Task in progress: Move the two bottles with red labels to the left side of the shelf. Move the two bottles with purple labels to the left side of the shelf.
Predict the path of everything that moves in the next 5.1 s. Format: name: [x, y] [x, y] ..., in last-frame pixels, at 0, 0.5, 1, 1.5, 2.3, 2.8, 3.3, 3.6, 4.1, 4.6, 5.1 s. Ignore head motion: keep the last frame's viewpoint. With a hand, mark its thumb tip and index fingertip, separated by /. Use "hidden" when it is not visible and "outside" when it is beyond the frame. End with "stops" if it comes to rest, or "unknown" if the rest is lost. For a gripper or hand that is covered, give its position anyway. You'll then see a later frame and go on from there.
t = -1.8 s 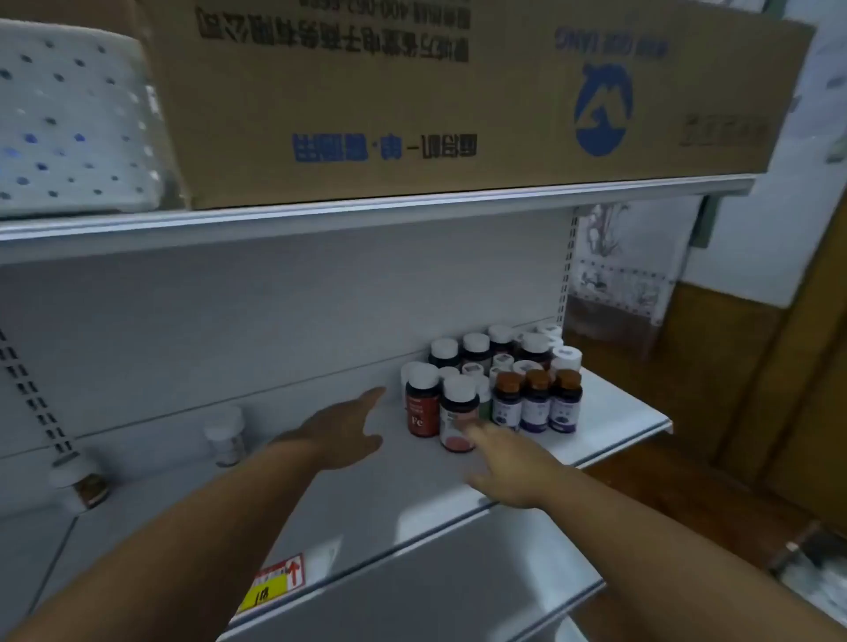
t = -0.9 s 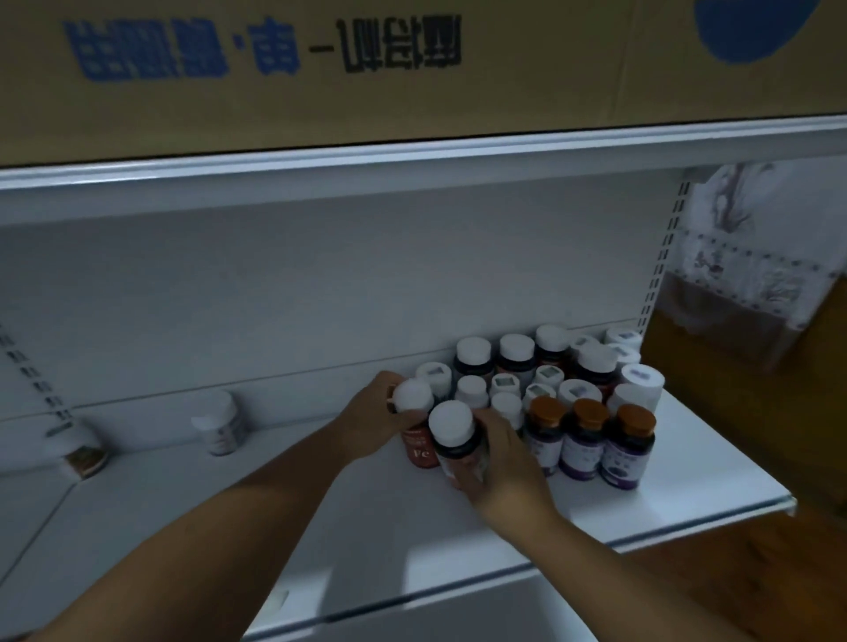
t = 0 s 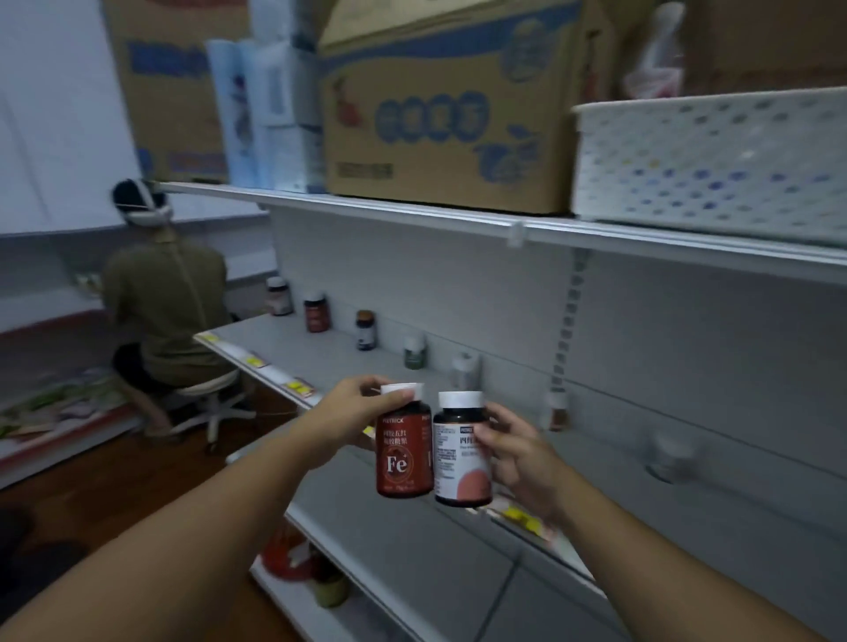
red Fe bottle with white cap: [402, 442] [207, 408] [213, 331] [240, 305] [225, 300] [292, 300] [324, 311] hidden hidden hidden hidden
dark bottle with pink and white label: [462, 449] [272, 407] [257, 333] [273, 317] [286, 303] stops
left hand: [414, 391]/[407, 392] [214, 362]/[220, 367] [218, 303]/[223, 303] [248, 283]/[256, 283] [236, 285]/[241, 280] [296, 284]/[306, 278] [310, 303]/[326, 296] [317, 291]/[340, 284] [387, 330]/[417, 314] [597, 509]/[658, 488] outside
right hand: [472, 434]/[464, 411] [263, 391]/[272, 371] [252, 317]/[258, 306] [265, 301]/[274, 286] [274, 297]/[287, 282] [279, 306]/[306, 295] [313, 315]/[334, 307] [312, 323]/[333, 305] [362, 378]/[393, 349] [555, 633]/[650, 610] outside

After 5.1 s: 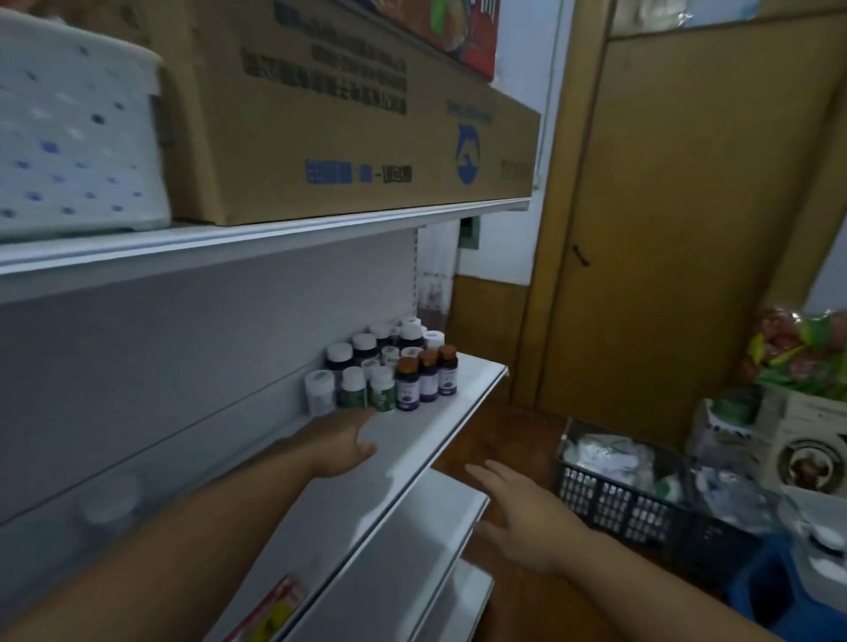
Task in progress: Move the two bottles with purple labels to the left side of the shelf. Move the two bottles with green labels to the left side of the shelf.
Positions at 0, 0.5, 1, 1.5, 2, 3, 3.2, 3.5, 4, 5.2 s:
purple-label bottle with orange cap: [408, 384] [408, 384] [414, 383] [345, 422] outside hidden hidden hidden hidden hidden
purple-label bottle with orange cap: [427, 376] [427, 376] [429, 380] [387, 397] outside hidden hidden hidden hidden hidden
left hand: [381, 441]/[377, 403] [402, 366]/[406, 356] [413, 371]/[415, 370] [343, 391]/[330, 379] outside unknown
right hand: [469, 511]/[466, 448] [465, 384]/[455, 358] [425, 367]/[418, 361] [374, 373]/[372, 375] outside unknown

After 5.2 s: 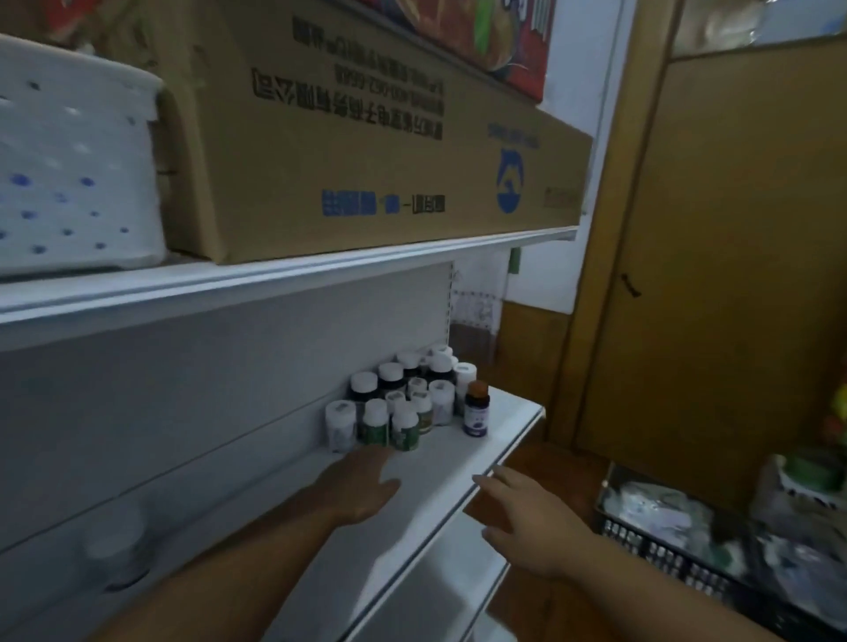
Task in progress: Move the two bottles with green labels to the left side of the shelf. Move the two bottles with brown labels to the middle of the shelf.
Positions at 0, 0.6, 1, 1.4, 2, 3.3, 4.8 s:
white bottle with green label: [375, 422] [388, 417] [397, 422] [369, 459] hidden hidden hidden
white bottle with green label: [405, 425] [406, 423] [405, 427] [380, 456] outside outside hidden
left hand: [398, 467]/[391, 436] [385, 405]/[378, 405] [390, 423]/[381, 418] [335, 464]/[324, 445] unknown
right hand: [473, 510]/[467, 453] [407, 418]/[405, 392] [411, 417]/[402, 403] [372, 434]/[365, 427] unknown

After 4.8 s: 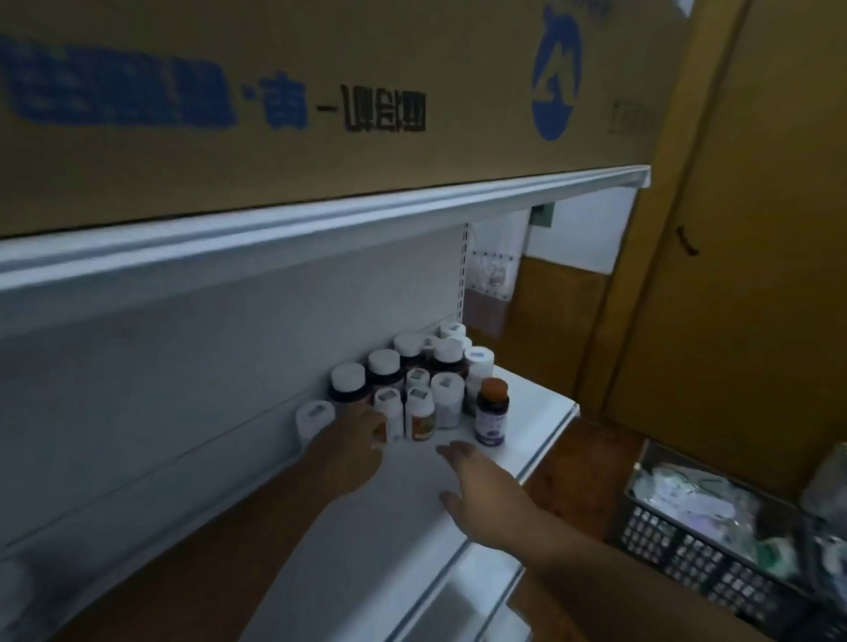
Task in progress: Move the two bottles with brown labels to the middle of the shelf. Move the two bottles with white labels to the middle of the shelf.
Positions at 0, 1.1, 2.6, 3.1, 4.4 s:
small white bottle with brown label: [389, 414] [281, 564] outside stops
small white bottle with brown label: [421, 414] [324, 501] outside stops
white bottle with white label: [315, 424] [315, 424] [315, 424] [320, 431] [141, 568]
white bottle with white label: [447, 398] [447, 398] [447, 398] [444, 402] [229, 485]
left hand: [378, 440]/[381, 416] [266, 536]/[250, 534] outside [333, 442]/[315, 415] [139, 531]/[136, 510]
right hand: [438, 480]/[434, 432] [319, 463]/[326, 469] [76, 600]/[72, 568] [447, 381]/[437, 366] [203, 435]/[207, 449]

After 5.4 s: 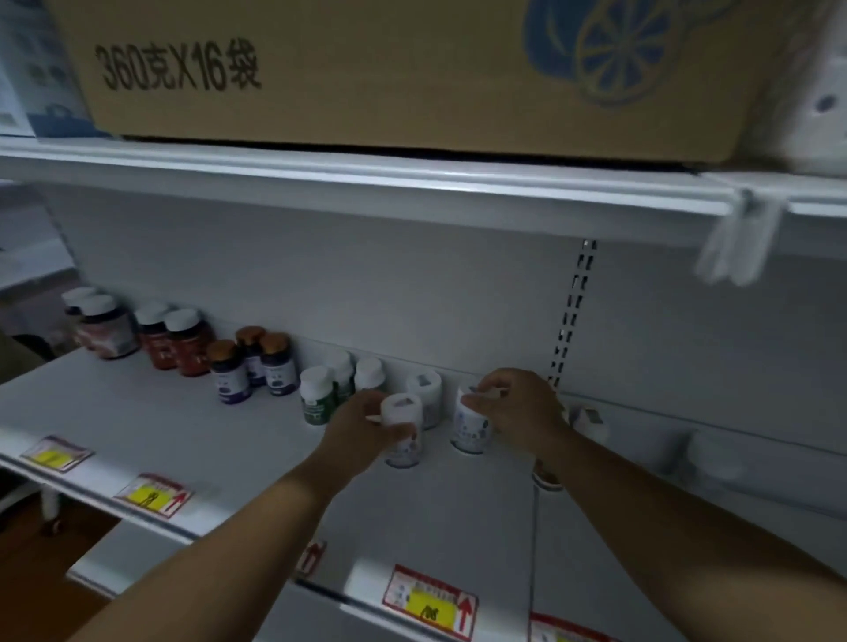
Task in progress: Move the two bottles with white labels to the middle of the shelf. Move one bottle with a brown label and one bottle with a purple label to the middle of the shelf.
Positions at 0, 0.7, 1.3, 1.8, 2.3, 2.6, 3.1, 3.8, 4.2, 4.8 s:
purple-label bottle with orange cap: outside outside outside outside outside outside [715, 601] [704, 504] [664, 494] [207, 508]
small white bottle with brown label: outside outside outside outside outside outside [610, 577] [592, 454] [581, 463] [581, 463]
left hand: [415, 430]/[399, 409] [528, 378]/[506, 338] outside outside outside outside [671, 553]/[624, 517] [632, 453]/[613, 418] [613, 415]/[598, 421] [202, 456]/[215, 442]
right hand: [461, 396]/[476, 394] [520, 419]/[524, 382] outside outside outside outside [730, 574]/[707, 551] [709, 488]/[706, 471] [655, 473]/[657, 457] [210, 527]/[214, 490]

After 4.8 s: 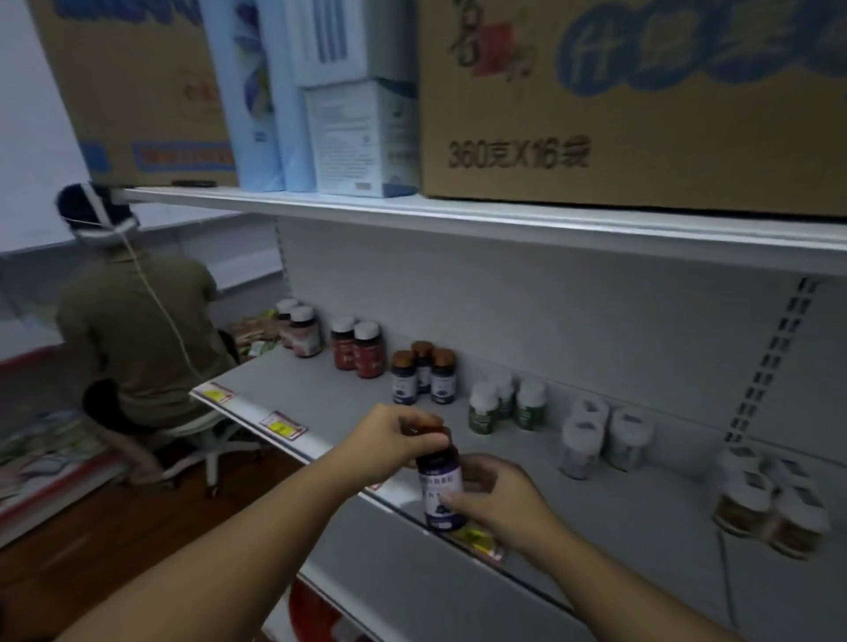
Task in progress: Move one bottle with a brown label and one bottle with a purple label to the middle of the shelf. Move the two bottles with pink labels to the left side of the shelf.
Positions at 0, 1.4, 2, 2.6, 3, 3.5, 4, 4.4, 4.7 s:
purple-label bottle with orange cap: [441, 482] [420, 393] stops
left hand: [440, 438]/[444, 429] [422, 365]/[451, 352] outside outside outside outside outside outside outside
right hand: [439, 499]/[439, 469] [418, 399]/[456, 379] outside unknown

